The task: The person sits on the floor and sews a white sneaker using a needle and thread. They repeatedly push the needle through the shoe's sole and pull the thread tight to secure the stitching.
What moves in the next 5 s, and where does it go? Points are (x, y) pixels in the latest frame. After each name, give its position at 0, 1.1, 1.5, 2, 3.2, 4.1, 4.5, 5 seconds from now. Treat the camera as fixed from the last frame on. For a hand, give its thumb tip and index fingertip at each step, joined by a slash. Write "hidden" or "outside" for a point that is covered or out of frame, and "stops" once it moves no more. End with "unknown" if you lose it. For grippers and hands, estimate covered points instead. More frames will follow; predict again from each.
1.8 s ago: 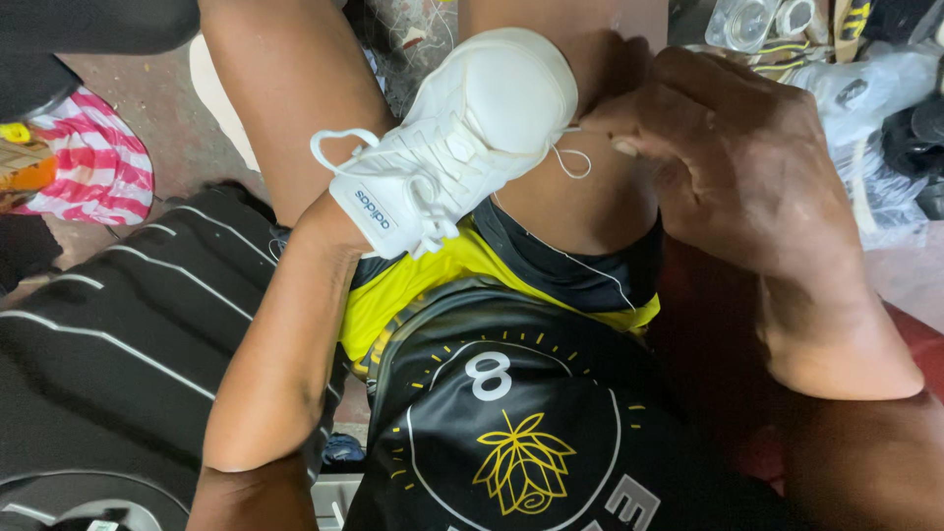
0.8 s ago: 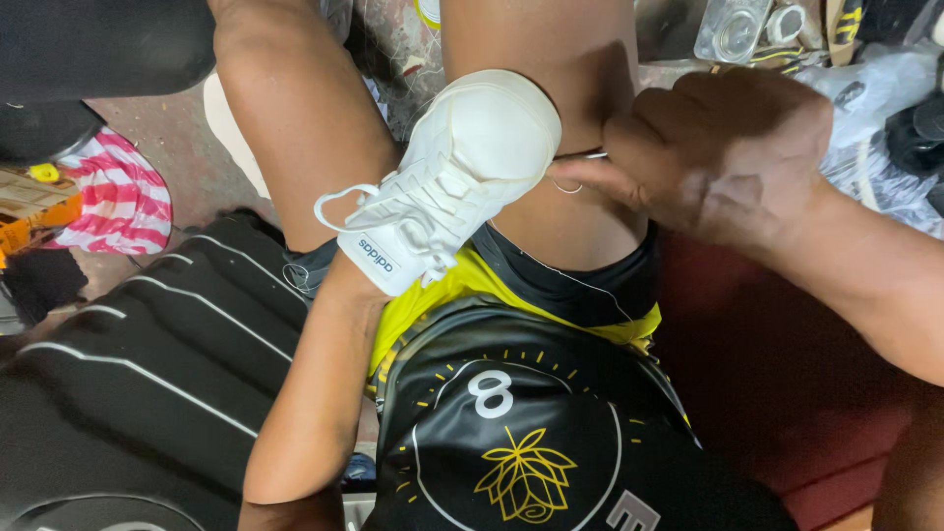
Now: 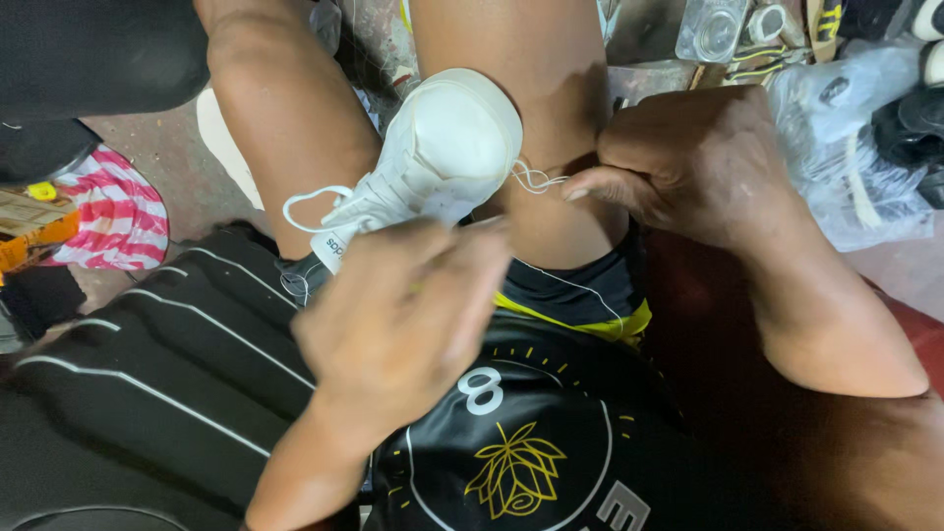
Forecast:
white Adidas sneaker: (428, 170) (437, 140) (441, 130) (450, 105) (412, 167) (455, 179) (456, 166) (457, 179)
brass-handled stitching awl: hidden (632, 96) (635, 86) (589, 191) hidden (608, 156) (604, 126) (596, 144)
white sewing thread: (540, 180) (550, 172) (548, 162) (535, 162) (573, 121) (576, 161) (571, 144) (596, 130)
left hand: (484, 249)/(467, 235) (539, 187)/(537, 174) (538, 184)/(538, 167) (507, 165)/(501, 158) (554, 227)/(534, 105) (378, 291)/(339, 259) (287, 292)/(314, 299) (295, 310)/(293, 355)
right hand: (571, 194)/(647, 169) (572, 193)/(647, 167) (570, 185)/(636, 161) (530, 236)/(551, 156) (627, 103)/(642, 72) (536, 192)/(588, 81) (515, 156)/(557, 69) (501, 152)/(541, 74)

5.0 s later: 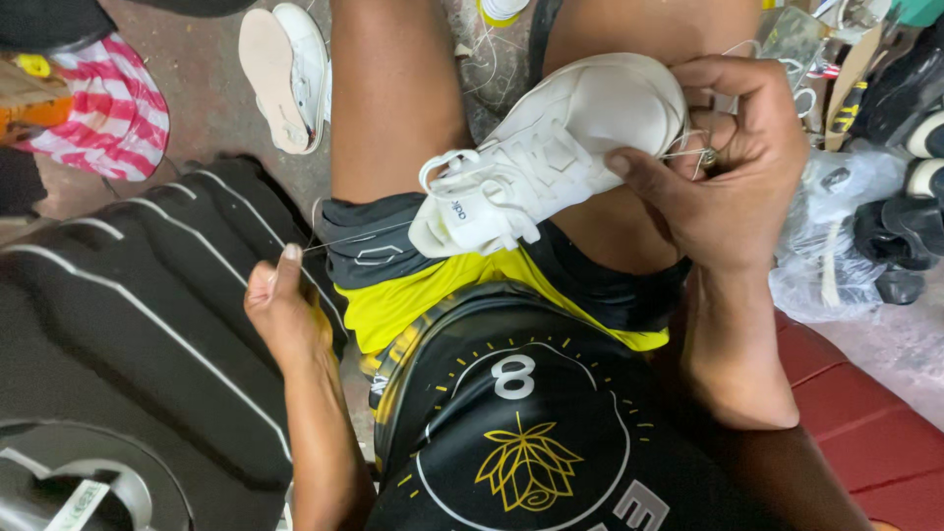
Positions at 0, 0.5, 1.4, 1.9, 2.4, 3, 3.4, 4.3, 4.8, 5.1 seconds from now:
white Adidas sneaker: (549, 155) (541, 139) (494, 161) (486, 162) (494, 174) (510, 131) (508, 142) (497, 154) (503, 159) (510, 161)
brass-handled stitching awl: (706, 156) (699, 139) (718, 180) (692, 174) (731, 157) (778, 136) (809, 122) (603, 138) (623, 138) (659, 149)
white sewing thread: (684, 150) (680, 125) (663, 153) (629, 210) (621, 160) (616, 144) (667, 132) (684, 127) stops
left hand: (301, 249)/(285, 295) (361, 231)/(372, 218) (455, 206)/(463, 177) (451, 224)/(463, 179) (466, 223)/(484, 185) (408, 182)/(478, 122) (396, 133)/(490, 112) (395, 140)/(480, 123) (404, 165)/(482, 145) (445, 243)/(475, 190)
right hand: (605, 140)/(679, 75) (608, 133)/(674, 67) (601, 242)/(683, 82) (618, 171)/(645, 169) (680, 110)/(657, 130) (710, 40)/(679, 86) (906, 45)/(822, 71) (624, 170)/(620, 130) (646, 171)/(640, 130) (684, 184)/(672, 144)

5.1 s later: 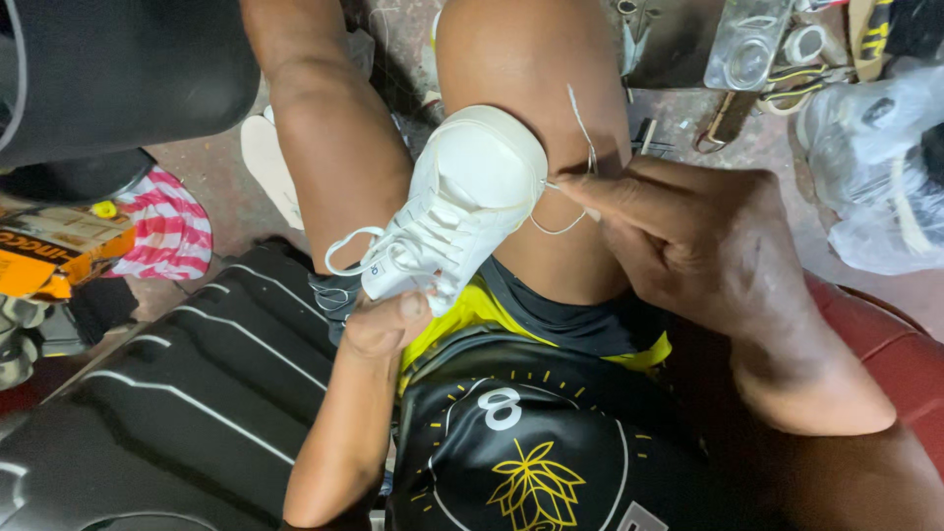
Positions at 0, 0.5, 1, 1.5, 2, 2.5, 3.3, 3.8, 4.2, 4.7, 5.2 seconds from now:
white Adidas sneaker: (457, 209) (461, 204) (473, 216) (465, 222) (453, 216) (444, 211) (458, 217) (459, 211) (473, 198) (501, 190) (495, 223)
brass-handled stitching awl: (561, 183) (568, 179) (581, 188) (570, 196) (586, 197) (655, 253) stops
white sewing thread: (584, 165) (584, 165) (584, 165) (584, 165) (584, 165) (584, 165) (598, 140) (612, 139) (593, 163) (625, 148) (608, 149)
left hand: (412, 305)/(438, 241) (447, 318)/(456, 206) (479, 318)/(477, 222) (495, 318)/(487, 240) (473, 305)/(478, 231) (471, 337)/(456, 277) (429, 292)/(423, 273) (419, 331)/(413, 318) (367, 365)/(384, 367) (466, 267)/(465, 233) (491, 220)/(495, 190)
right hand: (598, 207)/(568, 177) (615, 199)/(581, 175) (618, 211)/(584, 185) (588, 206)/(577, 193) (552, 205)/(567, 177) (416, 334)/(432, 282) (469, 278)/(463, 269) (470, 275)/(475, 261) (460, 279)/(473, 262) (458, 308)/(452, 275) (467, 346)/(464, 321)

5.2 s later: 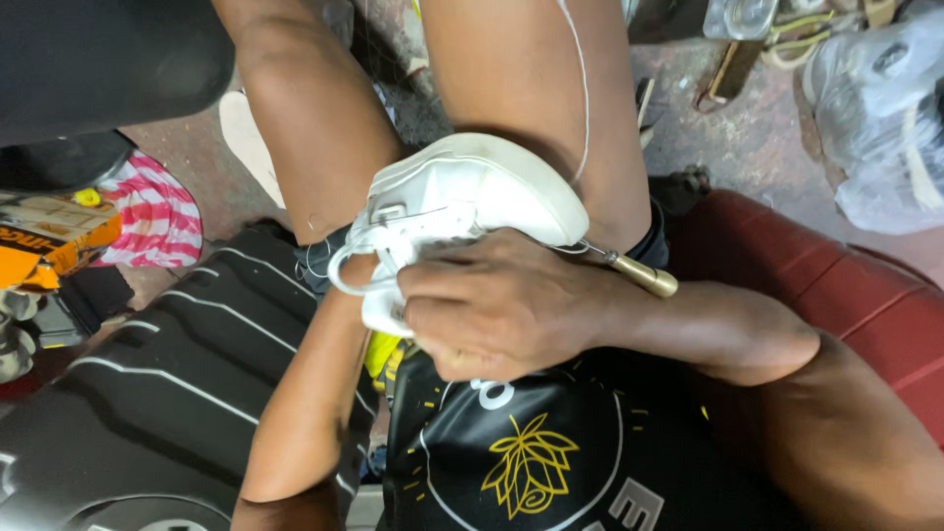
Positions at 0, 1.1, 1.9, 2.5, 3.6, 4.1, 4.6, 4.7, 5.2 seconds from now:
white Adidas sneaker: (465, 207) (442, 188) (437, 193) (438, 190) (378, 158) (422, 145) (406, 171) (406, 169) (394, 176)
brass-handled stitching awl: (639, 273) (571, 178) (550, 159) (547, 148) hidden (555, 196) (627, 208) (546, 198) (571, 186)
white sewing thread: (586, 125) (572, 138) (544, 163) (535, 118) (538, 150) (525, 177) (559, 207) (507, 71) (547, 120)
left hand: (467, 201)/(472, 169) (450, 194)/(457, 160) (423, 206)/(439, 168) (423, 210)/(443, 170) (499, 192)/(513, 157) (472, 190)/(460, 141) (532, 220)/(531, 122) (535, 219)/(528, 115) (538, 215)/(493, 106)
right hand: (429, 338)/(422, 312) (596, 178)/(588, 161) (570, 172)/(578, 151) (537, 173)/(591, 150) (555, 196)/(637, 162) (520, 202)/(540, 180) (547, 218)/(551, 192) (549, 184)/(543, 162) (709, 103)/(694, 73)

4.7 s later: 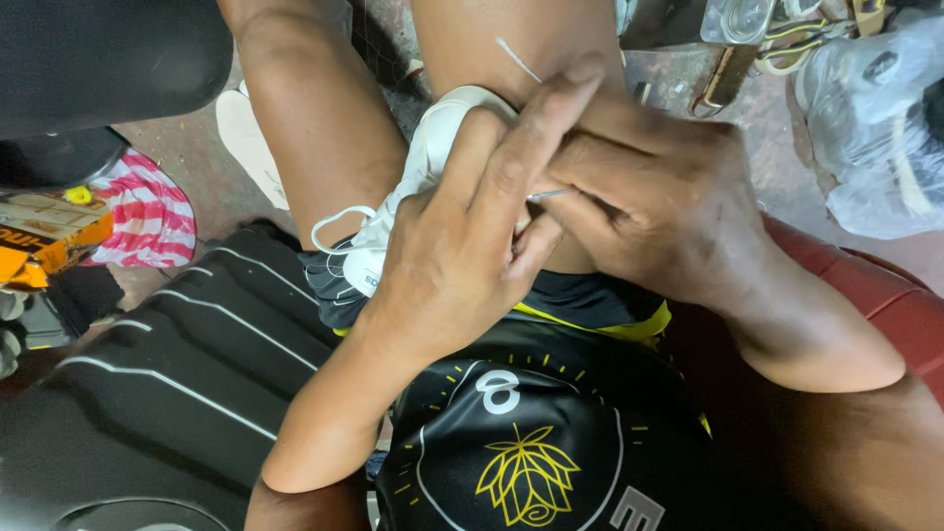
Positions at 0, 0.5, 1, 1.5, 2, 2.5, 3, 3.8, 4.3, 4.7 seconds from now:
white Adidas sneaker: (425, 162) (414, 170) (440, 162) (432, 192) (432, 191) (440, 202) (431, 206) (443, 190) (441, 186) (412, 172)
brass-handled stitching awl: (558, 193) (579, 182) (601, 171) (602, 128) (599, 116) (605, 125) (590, 137) (576, 149) (586, 167) (487, 144)
white sewing thread: (524, 66) (564, 118) (569, 159) (643, 81) (652, 66) (654, 84) (644, 91) (559, 148) (523, 156) (480, 145)
left hand: (549, 213)/(550, 105) (552, 209)/(516, 96) (452, 214)/(433, 131) (375, 283)/(365, 276) (355, 262)/(349, 256) (327, 307)/(331, 346) (314, 317)/(289, 315) (421, 257)/(417, 241) (415, 252)/(404, 232) (389, 232)/(378, 209)
right hand: (561, 178)/(558, 155) (713, 98)/(699, 69) (609, 162)/(581, 122) (506, 154)/(532, 68) (511, 139)/(527, 60) (515, 147)/(538, 75) (491, 139)/(505, 62) (488, 174)/(512, 99) (526, 228)/(538, 74) (452, 212)/(462, 91)

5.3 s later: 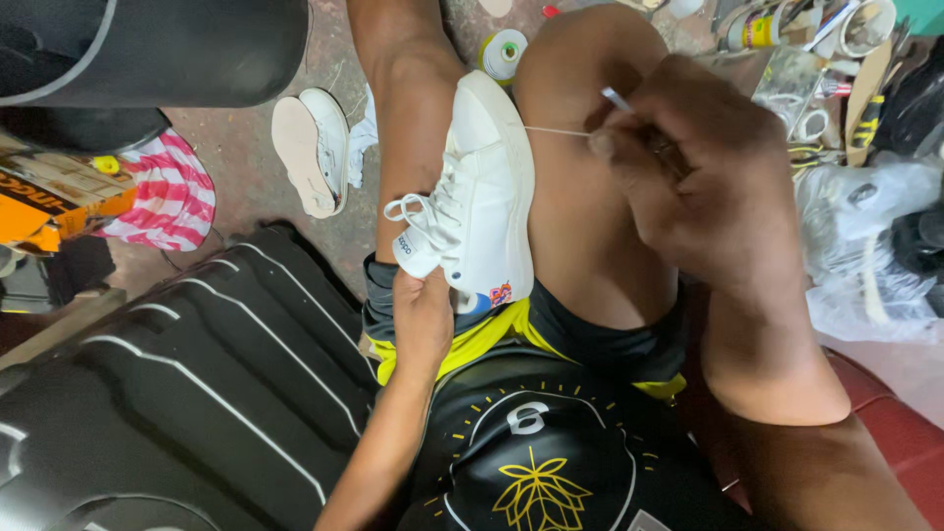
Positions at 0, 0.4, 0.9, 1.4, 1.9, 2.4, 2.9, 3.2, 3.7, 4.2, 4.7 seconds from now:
white Adidas sneaker: (475, 199) (485, 214) (505, 204) (560, 359) (572, 415) (527, 348) (497, 281) (536, 267) (516, 193) (565, 147) (573, 190)
brass-handled stitching awl: (649, 130) hidden hidden hidden hidden (662, 308) (677, 268) (685, 247) (697, 217) (725, 181) (757, 141)
white sewing thread: (561, 131) (423, 60) (459, 98) hidden hidden hidden (524, 191) (524, 191) (524, 191) (588, 147) (700, 184)
left hand: (444, 258)/(456, 236) (458, 274)/(463, 251) (474, 278)/(483, 228) (487, 362)/(509, 316) (531, 397)/(556, 336) (384, 288)/(489, 308) (374, 247)/(519, 239) (404, 289)/(507, 233) (508, 292)/(530, 214) (525, 200)/(538, 208) (478, 140)/(587, 148)
right hand: (598, 133)/(613, 141) (505, 98)/(518, 121) (590, 98)/(595, 129) (715, 346)/(664, 284) (728, 403)/(643, 363) (638, 341)/(580, 292) (885, 205)/(849, 229) (784, 260)/(801, 218) (634, 179)/(690, 148) (702, 123)/(717, 128) (806, 115)/(804, 118)

